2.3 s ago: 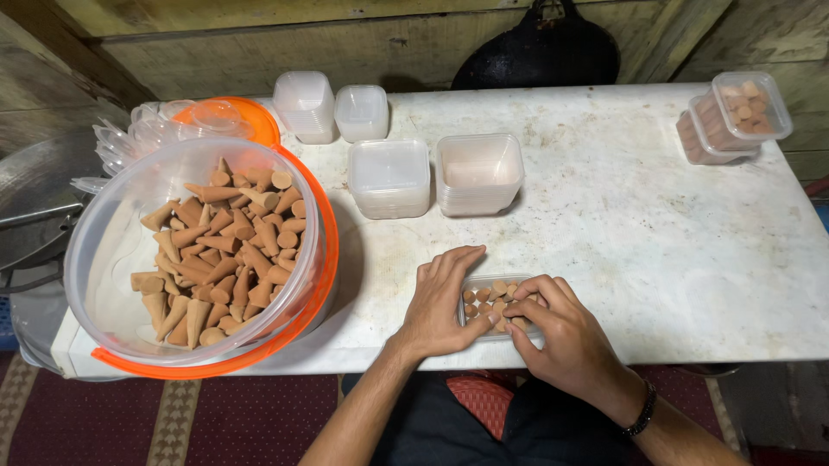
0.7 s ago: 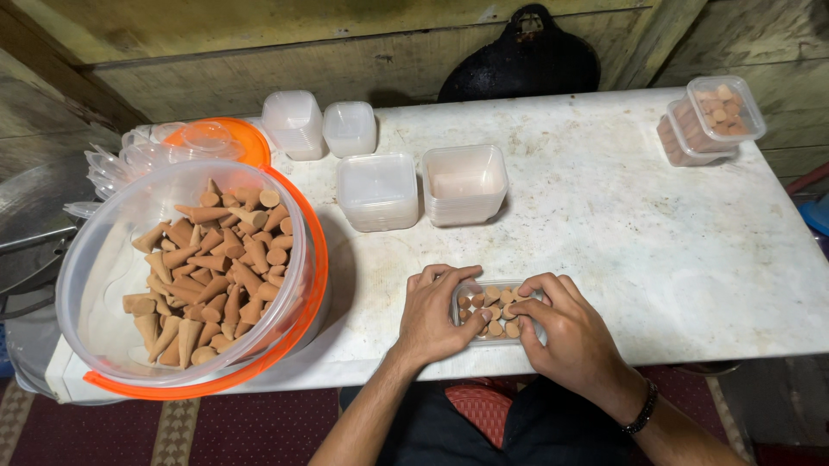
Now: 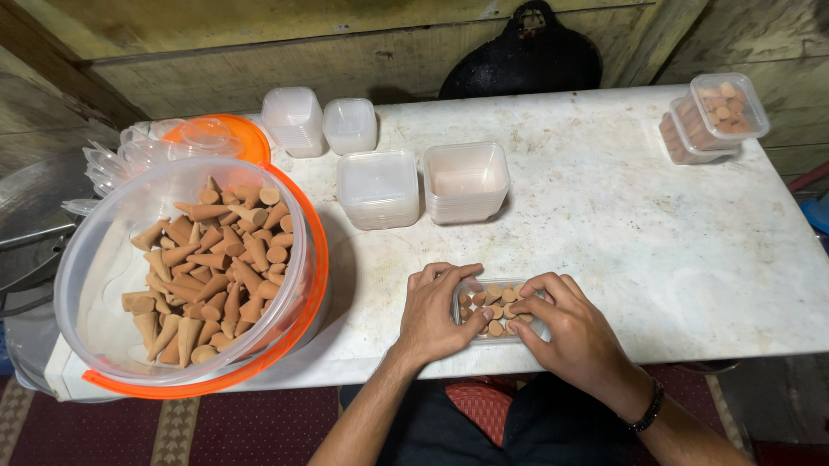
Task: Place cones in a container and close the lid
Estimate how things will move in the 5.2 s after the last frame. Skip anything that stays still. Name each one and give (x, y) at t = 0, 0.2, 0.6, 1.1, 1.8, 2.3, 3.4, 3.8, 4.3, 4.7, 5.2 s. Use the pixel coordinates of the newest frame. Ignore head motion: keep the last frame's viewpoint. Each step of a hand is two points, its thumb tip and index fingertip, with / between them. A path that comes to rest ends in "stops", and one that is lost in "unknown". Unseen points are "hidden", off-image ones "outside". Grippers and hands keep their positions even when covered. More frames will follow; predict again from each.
left hand: (489, 313)/(482, 271) (489, 313)/(481, 271) (489, 313)/(482, 271) (489, 313)/(481, 271) (486, 318)/(481, 271) (489, 314)/(481, 270) (488, 314)/(481, 271) (488, 315)/(480, 271) (489, 314)/(480, 271) (468, 304)/(455, 270) (269, 391)/(255, 340)
right hand: (514, 324)/(511, 310) (527, 323)/(513, 314) (519, 330)/(517, 327) (521, 329)/(511, 326) (532, 326)/(536, 326) (526, 324)/(537, 324) (528, 326)/(531, 324) (527, 321)/(533, 326) (529, 325)/(533, 320) (532, 296)/(525, 283) (315, 260)/(305, 263)

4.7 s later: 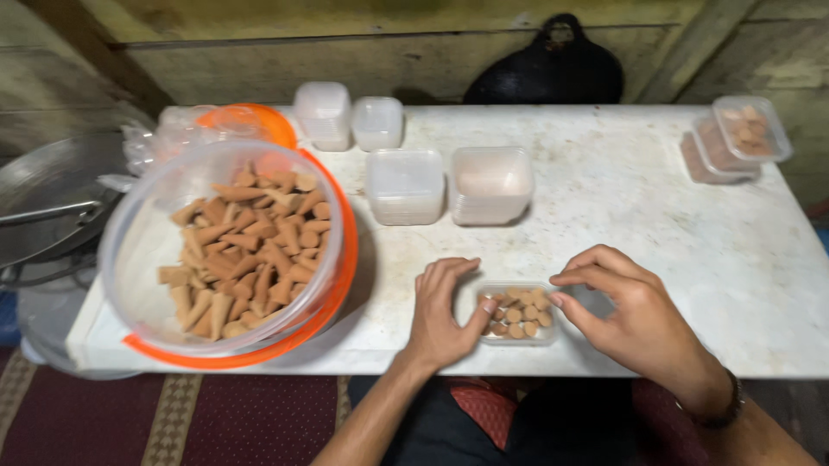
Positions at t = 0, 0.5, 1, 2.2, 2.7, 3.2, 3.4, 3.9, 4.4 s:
light tan cone: hidden hidden hidden hidden (201, 267) (409, 321) (511, 347) (571, 334) (549, 322)
left hand: (491, 301)/(479, 267) (316, 360)/(305, 312) (100, 250)/(108, 215) (192, 286)/(203, 273) (167, 281)/(158, 269) (374, 306)/(373, 300) (483, 312)/(487, 321) (550, 322)/(556, 312) (525, 323)/(532, 316)
right hand: (556, 296)/(550, 283) (358, 242)/(347, 245) (279, 178)/(231, 177) (298, 203)/(276, 207) (292, 199)/(271, 200) (435, 270)/(422, 269) (515, 333)/(509, 326) (576, 337)/(575, 323) (556, 336)/(555, 330)

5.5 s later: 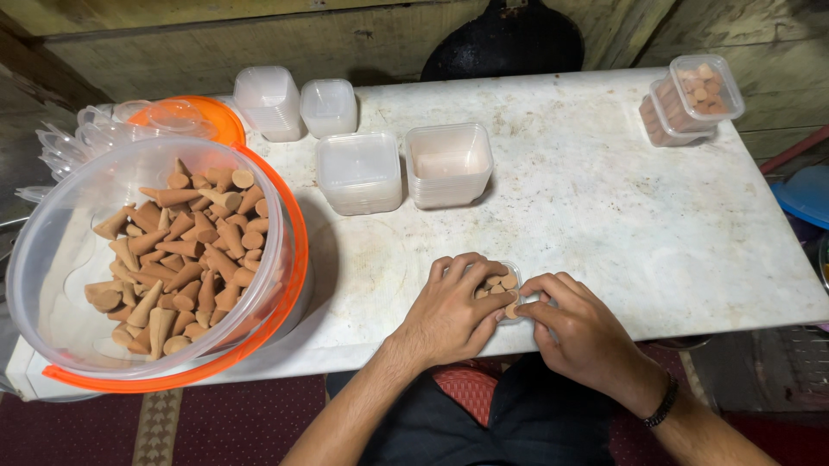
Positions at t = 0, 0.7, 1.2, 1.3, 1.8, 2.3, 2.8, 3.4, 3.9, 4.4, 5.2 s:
left hand: (501, 310)/(511, 300) (495, 312)/(510, 300) (499, 313)/(508, 296) (496, 314)/(500, 301) (498, 317)/(489, 313) (497, 317)/(499, 315) (499, 320)/(499, 317) (499, 319)/(507, 309) (500, 320)/(499, 311) (503, 320)/(497, 318) (474, 310)/(468, 275)
right hand: (542, 316)/(515, 312) (550, 322)/(512, 312) (546, 318)/(514, 306) (550, 317)/(515, 310) (551, 321)/(513, 309) (555, 315)/(518, 297) (554, 321)/(517, 307) (554, 321)/(516, 307) (556, 322)/(516, 308) (553, 320)/(514, 303) (567, 308)/(530, 288)

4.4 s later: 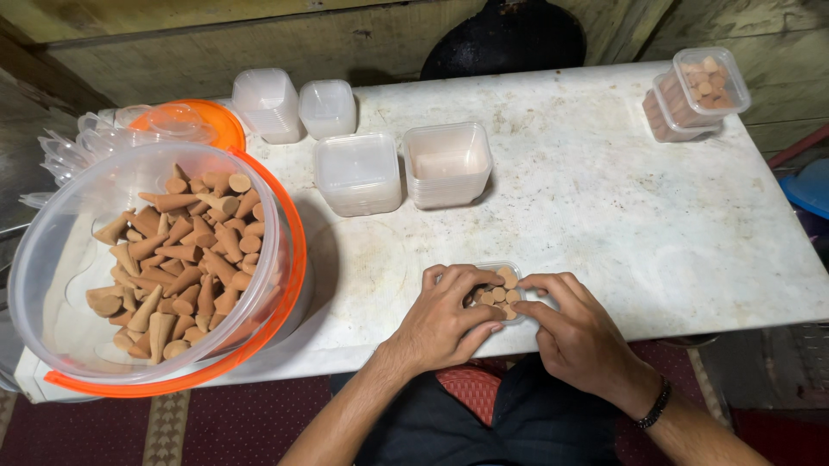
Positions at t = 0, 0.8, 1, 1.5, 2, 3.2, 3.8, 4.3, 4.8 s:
left hand: (502, 321)/(497, 319) (473, 311)/(467, 276) (476, 317)/(468, 273) (478, 330)/(463, 271) (368, 361)/(354, 322) (120, 311)/(107, 294) (98, 297)/(91, 284) (225, 305)/(244, 286) (502, 296)/(509, 239)
right hand: (553, 321)/(514, 304) (567, 308)/(530, 289) (557, 309)/(518, 282) (551, 306)/(515, 281) (498, 265)/(462, 262) (209, 232)/(170, 255) (202, 228)/(146, 252) (389, 252)/(371, 258) (502, 306)/(502, 296)

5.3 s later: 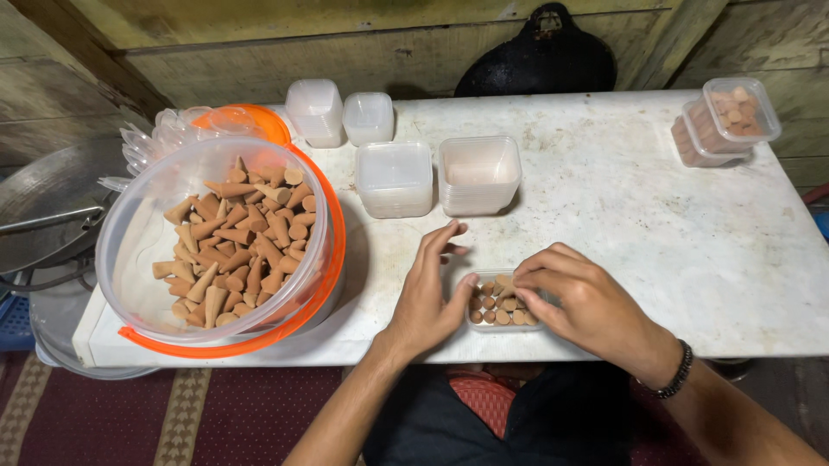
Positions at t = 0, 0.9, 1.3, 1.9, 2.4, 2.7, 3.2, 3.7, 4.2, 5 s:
tan cone: (506, 281) (491, 288) (487, 288) (488, 288) (494, 285) (496, 284) (497, 281) (500, 282) (500, 281) (486, 285)
left hand: (473, 276)/(458, 224) (473, 288)/(454, 237) (474, 293)/(461, 239) (474, 293)/(461, 239) (474, 294)/(461, 239) (474, 293)/(461, 239) (476, 294)/(463, 239) (476, 293)/(463, 241) (476, 292)/(463, 240) (461, 303)/(451, 260)
right hand: (520, 291)/(515, 290) (502, 302)/(502, 303) (500, 303)/(502, 305) (499, 298)/(501, 295) (503, 298)/(504, 299) (517, 292)/(505, 293) (522, 290)/(502, 294) (527, 291)/(508, 297) (528, 291)/(507, 297) (536, 257)/(499, 260)

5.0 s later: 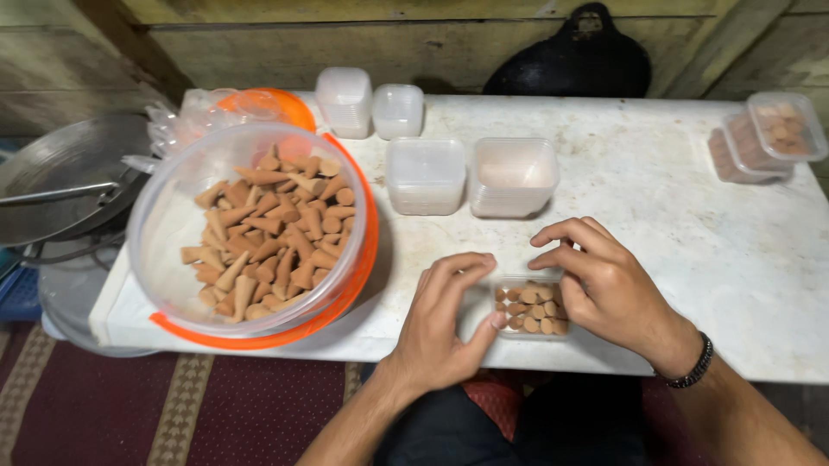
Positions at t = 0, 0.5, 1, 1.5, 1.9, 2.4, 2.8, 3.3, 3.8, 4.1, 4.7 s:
brown cone: hidden hidden hidden hidden hidden hidden (549, 294) (517, 293) (505, 297) stops
left hand: (500, 312)/(492, 266) (234, 264)/(230, 226) (202, 244)/(214, 230) (243, 252)/(238, 256) (224, 232)/(221, 233) (496, 288)/(493, 293) (527, 290)/(531, 284) (487, 280)/(491, 268) stops
right hand: (576, 269)/(537, 269) (357, 222)/(316, 236) (282, 199)/(242, 212) (290, 200)/(248, 209) (290, 167)/(241, 169) (508, 307)/(512, 287) (565, 311)/(566, 292) (529, 295)/(522, 288) (516, 307)/(517, 306) (514, 305)/(516, 304) (522, 296)/(524, 297)

